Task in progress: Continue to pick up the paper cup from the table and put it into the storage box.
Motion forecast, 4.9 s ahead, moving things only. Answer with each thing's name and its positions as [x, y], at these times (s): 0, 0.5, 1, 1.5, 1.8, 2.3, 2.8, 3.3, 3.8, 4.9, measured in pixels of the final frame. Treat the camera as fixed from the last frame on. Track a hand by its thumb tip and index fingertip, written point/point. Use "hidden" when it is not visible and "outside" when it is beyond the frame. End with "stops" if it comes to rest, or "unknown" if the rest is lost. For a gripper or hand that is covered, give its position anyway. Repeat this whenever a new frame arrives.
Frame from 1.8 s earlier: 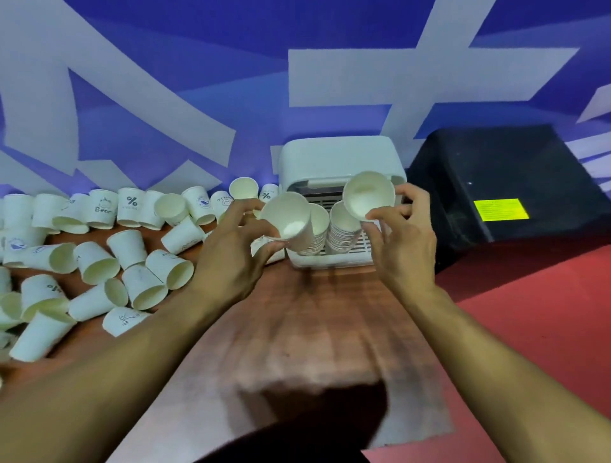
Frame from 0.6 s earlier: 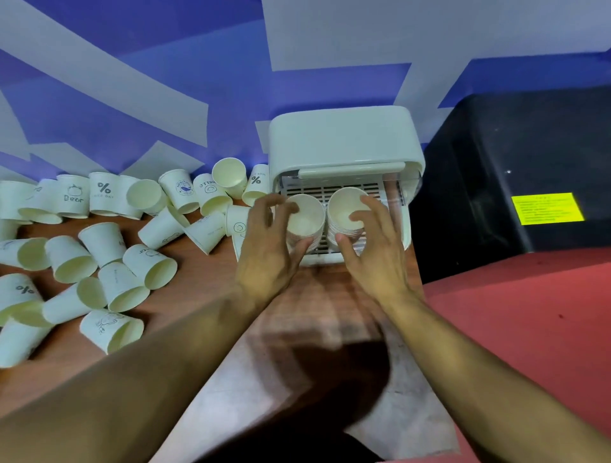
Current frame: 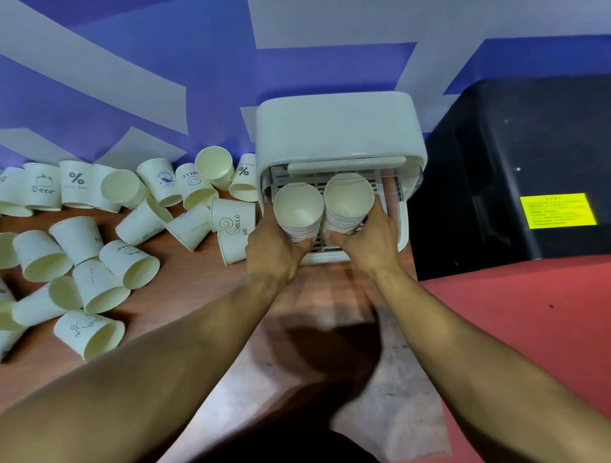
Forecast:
white paper cup: [298, 206] [297, 179] [292, 174] [293, 174] [293, 174] hidden hidden hidden hidden hidden
white paper cup: [348, 198] [346, 177] [340, 172] [344, 172] [344, 172] hidden hidden hidden hidden hidden
stack of paper cups: [299, 220] [298, 192] [294, 184] stops
stack of paper cups: [345, 214] [343, 190] [337, 185] stops
white paper cup with a drawing: [89, 334] [89, 334] [89, 334] [89, 334] [89, 334] [82, 335] [76, 335] [85, 331] [97, 339] [338, 218]
white paper cup: [8, 341] [8, 341] [8, 341] [8, 341] [8, 341] [8, 341] outside [34, 325] outside [291, 223]
left hand: [316, 236]/[283, 201] [316, 199]/[278, 175] [309, 193]/[277, 172] [316, 204]/[277, 200] [265, 243]/[237, 227] [39, 355]/[31, 334] outside outside outside [294, 248]/[300, 240]
right hand: [323, 232]/[354, 190] [327, 201]/[350, 177] [320, 196]/[331, 186] [320, 213]/[355, 192] [267, 248]/[290, 224] [82, 331]/[94, 301] [43, 362]/[74, 354] [64, 352]/[77, 345] [88, 345]/[83, 345] [337, 250]/[338, 243]

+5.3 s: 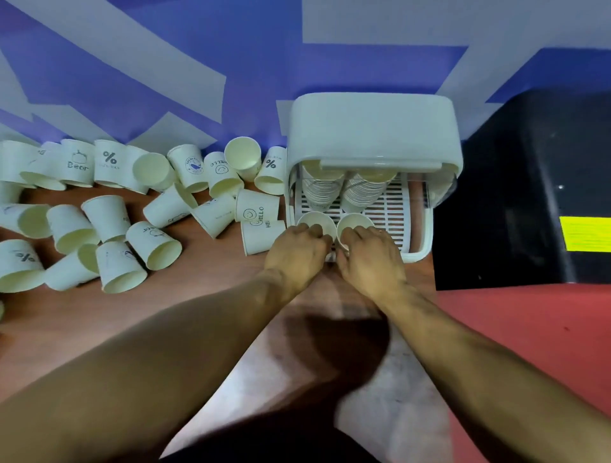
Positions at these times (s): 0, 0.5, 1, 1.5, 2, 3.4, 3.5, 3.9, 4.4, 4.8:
white paper cup: [120, 266] [120, 266] [120, 266] [115, 263] [108, 265] [315, 228] [315, 229] [304, 230] stops
white paper cup with a drawing: [154, 245] [154, 245] [154, 245] [150, 240] [168, 223] [355, 228] [356, 228] [363, 231] stops
white paper cup: [215, 215] [215, 215] [215, 215] [215, 215] [215, 215] [215, 215] [215, 215] [215, 215] [214, 209] [192, 207]
white paper cup with lettering: [262, 236] [262, 236] [262, 236] [262, 236] [262, 236] [262, 236] [262, 236] [262, 236] [271, 227] [240, 220]
left hand: [323, 250]/[324, 243] [243, 263]/[238, 250] [94, 280]/[115, 290] [105, 276]/[115, 280] [107, 279]/[107, 289] [319, 260]/[324, 243] [314, 264]/[323, 243] [249, 227]/[245, 210] [212, 218]/[195, 217] [197, 215]/[193, 213]
right hand: [343, 255]/[349, 248] [258, 266]/[262, 258] [131, 272]/[154, 262] [133, 249]/[151, 245] [161, 240]/[163, 240] [342, 253]/[345, 246] [342, 252]/[345, 241] [295, 242]/[292, 222] [242, 254]/[241, 250] [242, 232]/[249, 235]

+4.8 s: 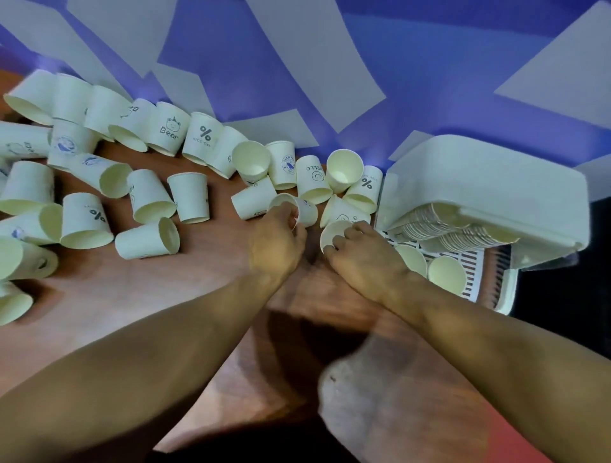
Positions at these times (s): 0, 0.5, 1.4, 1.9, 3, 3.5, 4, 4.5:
white paper cup: [292, 211] [401, 243] [408, 262] stops
white paper cup with lettering: [338, 237] [468, 264] [441, 271] [454, 275] stops
white paper cup with lettering: [12, 303] [12, 303] [12, 303] [12, 303] [12, 303] [2, 277] outside [61, 284]
white paper cup: [27, 260] [27, 260] [27, 260] [27, 260] [27, 260] [33, 251] [40, 257] [104, 274]
left hand: [299, 222]/[295, 219] [399, 279]/[406, 264] [399, 286]/[412, 282] [358, 280]/[370, 263] outside outside outside [19, 322]/[44, 304]
right hand: [348, 253]/[347, 256] [467, 302]/[469, 285] [433, 285]/[434, 292] [412, 281]/[414, 270] outside [1, 299]/[11, 286] [27, 303]/[27, 301] [85, 311]/[59, 297]

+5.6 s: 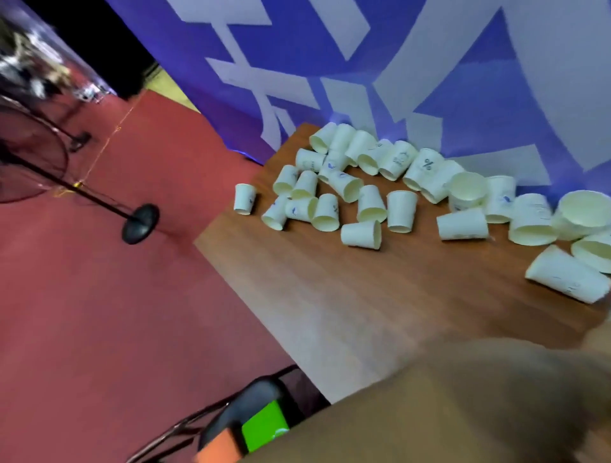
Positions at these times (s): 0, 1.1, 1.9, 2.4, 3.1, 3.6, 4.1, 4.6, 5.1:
white paper cup with blue logo: [245, 199] [245, 199] [245, 199] [254, 196] [266, 163] [563, 236] outside outside outside
white paper cup: [362, 235] [362, 235] [357, 233] [362, 234] [368, 210] outside outside outside outside

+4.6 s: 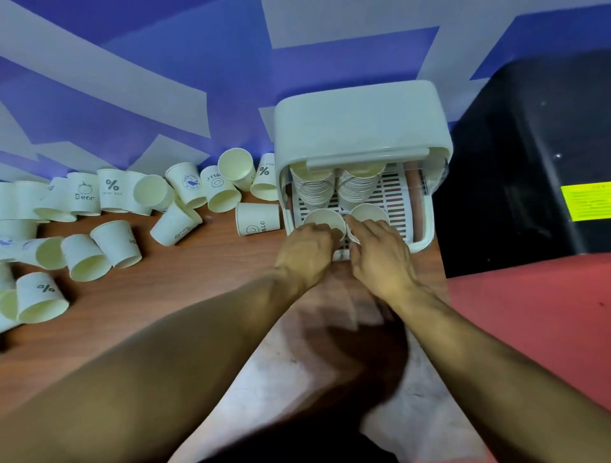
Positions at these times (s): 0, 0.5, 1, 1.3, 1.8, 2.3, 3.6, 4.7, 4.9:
white paper cup: [176, 223] [176, 223] [174, 211] [187, 219] [193, 232] [288, 210] [319, 228] stops
white HELLO paper cup: [258, 219] [258, 219] [244, 218] [247, 222] [232, 218] [358, 202] [373, 214] stops
left hand: [334, 240]/[333, 246] [245, 224]/[239, 212] [179, 237]/[183, 210] [176, 243]/[187, 216] [169, 248]/[178, 237] [289, 245]/[287, 239] [302, 241]/[304, 223] outside outside
right hand: [356, 247]/[350, 217] [281, 234]/[270, 211] [245, 223]/[230, 205] [250, 223]/[242, 208] [236, 240]/[236, 230] [337, 226]/[340, 220] [330, 238]/[329, 220] outside outside

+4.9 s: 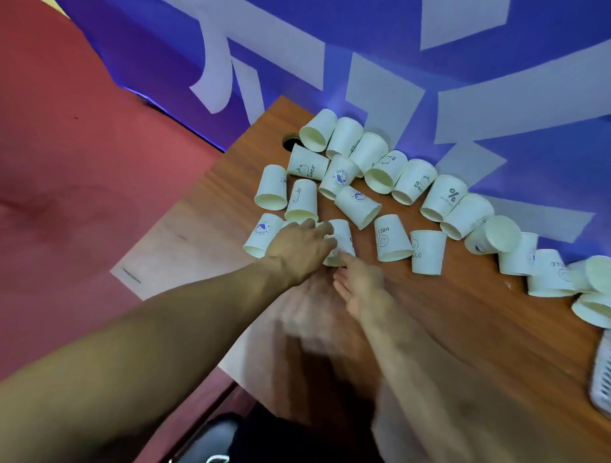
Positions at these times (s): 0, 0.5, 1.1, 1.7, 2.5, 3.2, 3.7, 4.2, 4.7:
white paper cup with blue logo: [294, 227] [347, 251] [427, 287] outside outside hidden hidden hidden hidden
white paper cup with percent sign: [340, 242] [352, 247] [516, 324] outside outside hidden hidden hidden hidden
white paper cup with blue logo: [264, 235] [264, 235] [264, 235] [264, 235] [264, 235] [264, 235] [241, 221] [249, 219] [239, 193]
white paper cup: [271, 187] [271, 187] [271, 187] [271, 187] [271, 187] [271, 187] [271, 187] [271, 184] [264, 165]
right hand: [335, 254]/[336, 257] [363, 250]/[364, 261] [554, 367]/[561, 367] outside outside [540, 363]/[548, 335] [269, 233]/[278, 218] [259, 185]/[266, 194] [267, 170]/[267, 183]

